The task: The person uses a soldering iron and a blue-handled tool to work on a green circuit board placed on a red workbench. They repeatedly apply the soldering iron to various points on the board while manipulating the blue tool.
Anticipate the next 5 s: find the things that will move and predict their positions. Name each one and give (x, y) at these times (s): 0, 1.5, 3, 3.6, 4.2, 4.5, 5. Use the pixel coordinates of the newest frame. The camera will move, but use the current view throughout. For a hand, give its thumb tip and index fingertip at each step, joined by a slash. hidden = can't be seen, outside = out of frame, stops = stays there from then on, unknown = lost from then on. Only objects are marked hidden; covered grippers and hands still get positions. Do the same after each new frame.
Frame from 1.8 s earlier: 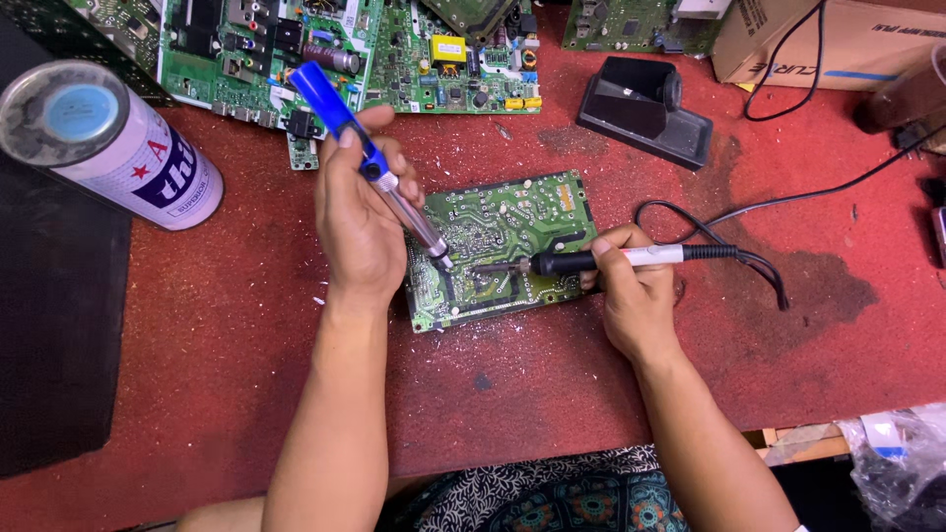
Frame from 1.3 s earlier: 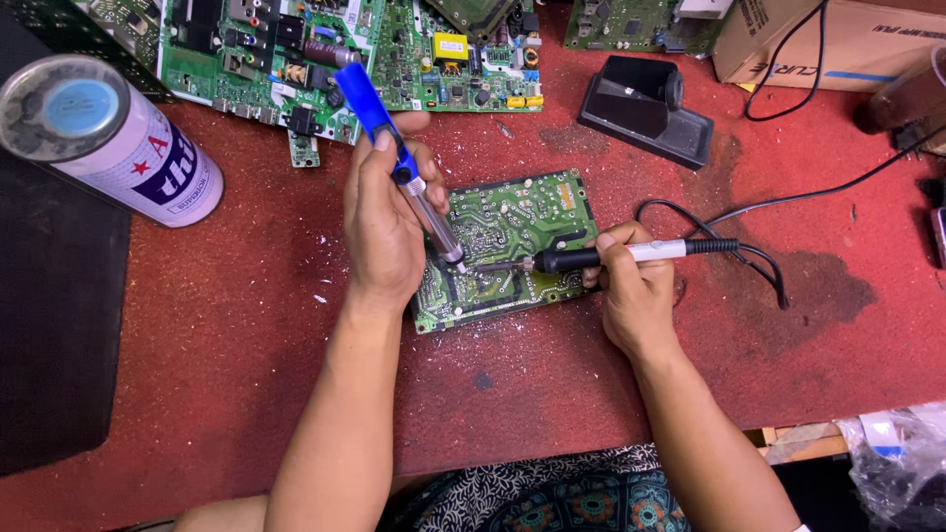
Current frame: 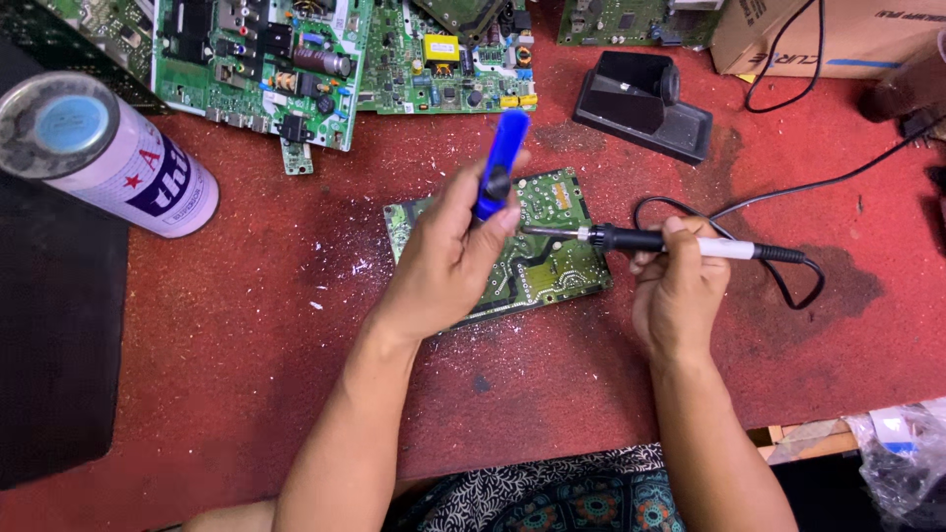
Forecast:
soldering iron with white and black handle: (661, 241) (610, 308) (608, 312) (606, 318) (617, 313) (653, 305) (621, 313)
blue-handled desoldering pump: (494, 189) (376, 172) (416, 187) (419, 187) (435, 188) (539, 225) (298, 203)
left hand: (509, 210)/(519, 156) (353, 148)/(389, 113) (404, 163)/(442, 133) (410, 166)/(447, 135) (439, 176)/(469, 144) (551, 238)/(567, 183) (224, 199)/(340, 210)
right hand: (672, 221)/(669, 234) (591, 303)/(600, 290) (588, 304)/(588, 298) (586, 311)/(588, 305) (601, 304)/(602, 303) (635, 292)/(638, 294) (602, 304)/(608, 301)

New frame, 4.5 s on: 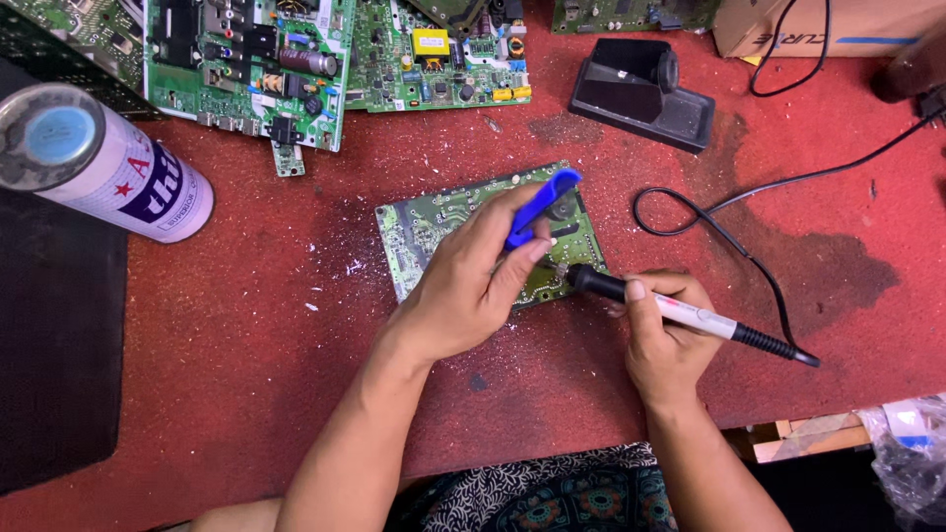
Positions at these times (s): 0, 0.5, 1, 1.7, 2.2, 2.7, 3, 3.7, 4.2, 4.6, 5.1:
soldering iron with white and black handle: (650, 301) (617, 310) (609, 309) (602, 316) (601, 320) (600, 323) (601, 324) (647, 309) (648, 308) (642, 309) (622, 308)
blue-handled desoldering pump: (525, 225) (278, 209) (258, 187) (389, 196) (402, 198) (407, 198) (409, 201) (450, 198) (516, 228) (363, 185) (247, 186)
left hand: (537, 238)/(552, 181) (202, 209)/(323, 214) (225, 159)/(181, 98) (380, 173)/(406, 130) (395, 175)/(423, 137) (399, 178)/(431, 142) (403, 179)/(435, 146) (462, 203)/(488, 166) (538, 254)/(560, 210) (347, 203)/(391, 168) (215, 158)/(180, 106)
right hand: (632, 288)/(636, 291) (598, 302)/(605, 298) (591, 300)/(596, 294) (582, 304)/(585, 299) (576, 310)/(582, 308) (575, 311)/(578, 308) (576, 310)/(579, 310) (635, 295)/(634, 292) (633, 293)/(637, 294) (627, 294)/(631, 294) (604, 293)/(611, 291)

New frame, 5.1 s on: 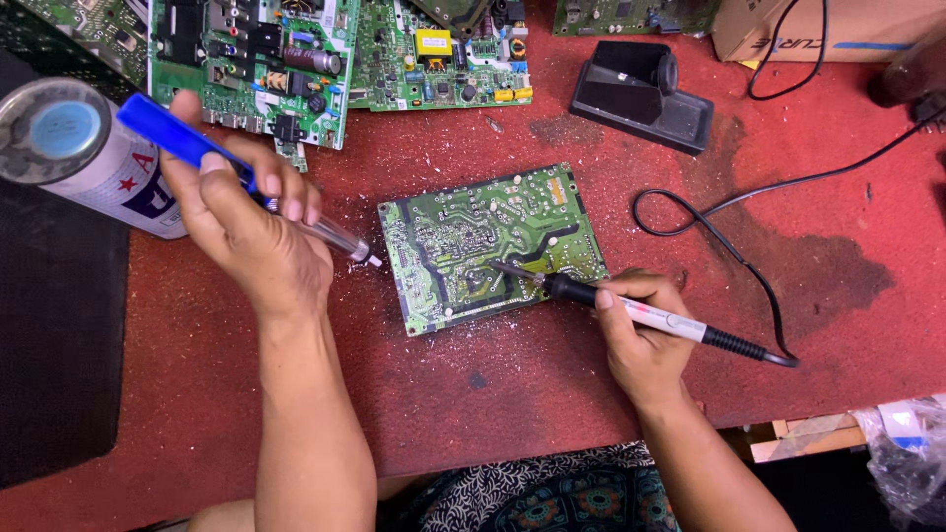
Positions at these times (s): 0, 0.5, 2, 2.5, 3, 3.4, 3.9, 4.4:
soldering iron with white and black handle: (622, 306) (613, 304) (614, 308) (654, 299) (641, 299) (625, 295) (601, 298) (596, 300)
blue-handled desoldering pump: (251, 182) (375, 178) (402, 185) (497, 206) (383, 188) (251, 183) (326, 173) (363, 177)
left hand: (219, 153)/(186, 101) (356, 156)/(370, 111) (391, 165)/(415, 130) (518, 221)/(529, 162) (386, 204)/(432, 175) (221, 155)/(183, 98) (302, 153)/(296, 101) (352, 153)/(364, 112)
right hand: (604, 292)/(611, 289) (590, 298)/(595, 290) (592, 297)/(597, 293) (637, 280)/(639, 282) (623, 279)/(627, 281) (606, 282)/(610, 275) (581, 294)/(588, 277) (579, 298)/(589, 280)

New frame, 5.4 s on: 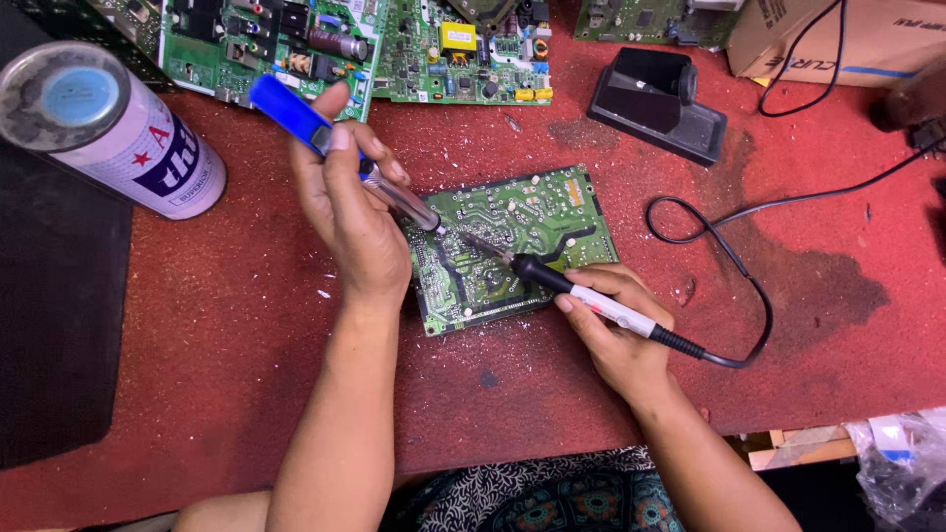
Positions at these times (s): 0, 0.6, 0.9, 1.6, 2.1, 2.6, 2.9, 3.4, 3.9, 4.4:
soldering iron with white and black handle: (584, 296) (582, 295) (581, 295) (588, 295) (625, 285) (602, 292) (594, 292) (588, 290) stops
blue-handled desoldering pump: (353, 160) (359, 160) (359, 161) (380, 162) (489, 172) (270, 166) (273, 161) (353, 152) (369, 156) (373, 156)
left hand: (341, 137)/(340, 97) (346, 136)/(350, 96) (348, 137)/(351, 98) (373, 142)/(380, 102) (504, 194)/(493, 128) (229, 138)/(292, 124) (256, 131)/(176, 83) (339, 138)/(312, 83) (361, 137)/(339, 85) (363, 138)/(342, 82)
right hand: (562, 298)/(573, 278) (559, 300)/(569, 279) (560, 300)/(567, 280) (567, 296)/(573, 276) (602, 282)/(611, 264) (577, 293)/(590, 278) (574, 293)/(582, 275) (566, 293)/(575, 272) stops

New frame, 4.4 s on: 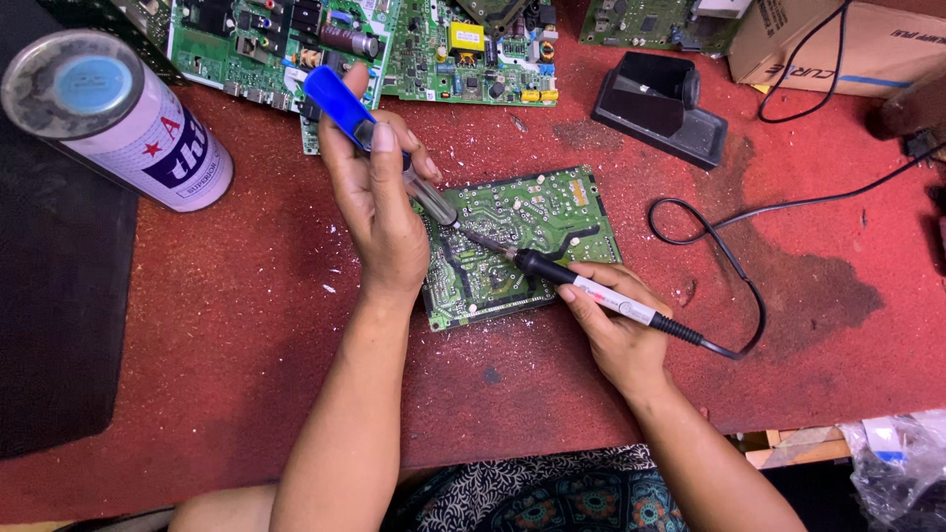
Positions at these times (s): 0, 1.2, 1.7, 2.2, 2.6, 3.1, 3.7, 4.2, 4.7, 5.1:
soldering iron with white and black handle: (585, 287) (618, 281) (614, 282) (610, 284) (609, 284) (609, 281) (627, 277) (639, 273) (609, 282) (609, 283)
blue-handled desoldering pump: (386, 151) (422, 157) (293, 154) (321, 156) (381, 146) (404, 153) (419, 156) (443, 161) (422, 154) (414, 152)
left hand: (377, 132)/(356, 77) (458, 168)/(438, 112) (272, 134)/(176, 87) (293, 136)/(251, 81) (386, 125)/(344, 84) (414, 138)/(373, 90) (436, 141)/(403, 97) (472, 156)/(434, 97) (448, 143)/(400, 89) (436, 139)/(390, 87)
right hand: (564, 288)/(572, 268) (598, 279)/(606, 262) (593, 279)/(602, 261) (588, 281)/(598, 264) (584, 281)/(598, 269) (588, 279)/(597, 265) (592, 272)/(605, 258) (617, 269)/(626, 253) (587, 280)/(597, 263) (583, 282)/(598, 268)

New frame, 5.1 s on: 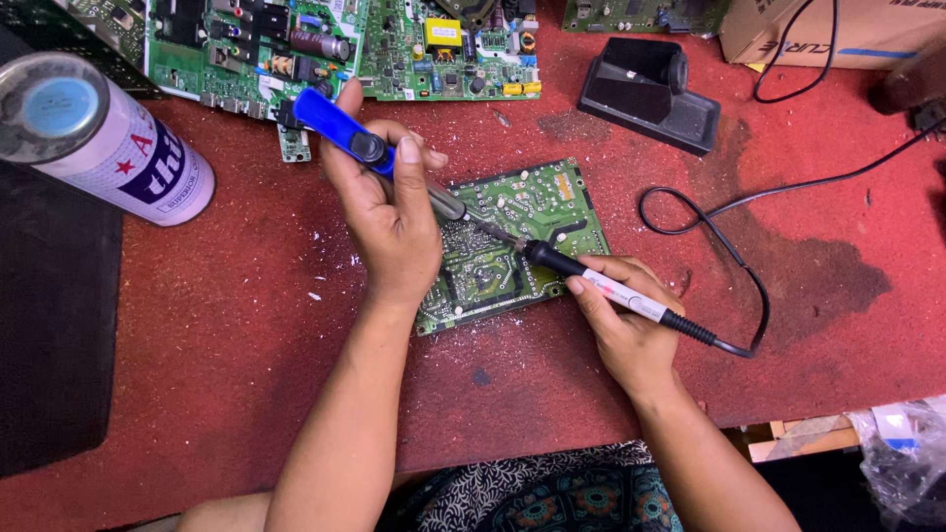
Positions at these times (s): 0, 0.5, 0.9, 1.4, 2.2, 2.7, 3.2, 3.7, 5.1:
soldering iron with white and black handle: (594, 279) (640, 274) (642, 271) (665, 162) (655, 185) (649, 182) (682, 169) (662, 179) (666, 165)
blue-handled desoldering pump: (381, 157) (417, 163) (378, 157) (264, 174) (310, 137) (303, 136) (291, 138) stops
left hand: (402, 142)/(351, 92) (452, 157)/(409, 101) (409, 146)/(396, 115) (214, 145)/(192, 92) (315, 140)/(323, 105) (307, 139)/(321, 107) (298, 140)/(316, 107) stops
right hand: (568, 279)/(582, 264) (618, 273)/(627, 263) (625, 262)/(635, 251) (670, 142)/(646, 157) (640, 170)/(631, 176) (634, 166)/(623, 179) (681, 151)/(667, 163) (651, 164)/(642, 177) (665, 146)/(649, 158)

